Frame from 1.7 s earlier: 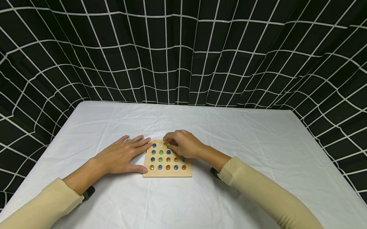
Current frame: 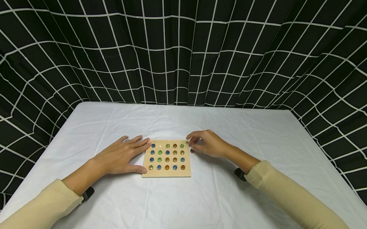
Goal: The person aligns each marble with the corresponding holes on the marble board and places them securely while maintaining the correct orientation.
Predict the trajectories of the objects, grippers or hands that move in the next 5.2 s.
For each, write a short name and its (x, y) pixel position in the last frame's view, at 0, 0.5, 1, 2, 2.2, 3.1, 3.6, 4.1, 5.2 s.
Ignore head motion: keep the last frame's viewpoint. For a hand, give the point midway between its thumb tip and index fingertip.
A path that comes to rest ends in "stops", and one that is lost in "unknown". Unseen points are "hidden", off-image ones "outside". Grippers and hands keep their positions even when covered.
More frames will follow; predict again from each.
reddish amber glass marble: (192, 151) (192, 151) (191, 151) (186, 142) (183, 142) (164, 149) (160, 143) (156, 138) (157, 138)
right hand: (192, 144) (194, 149) (193, 150) (189, 142) (185, 141) (168, 143) (161, 142) (158, 133) (158, 136)

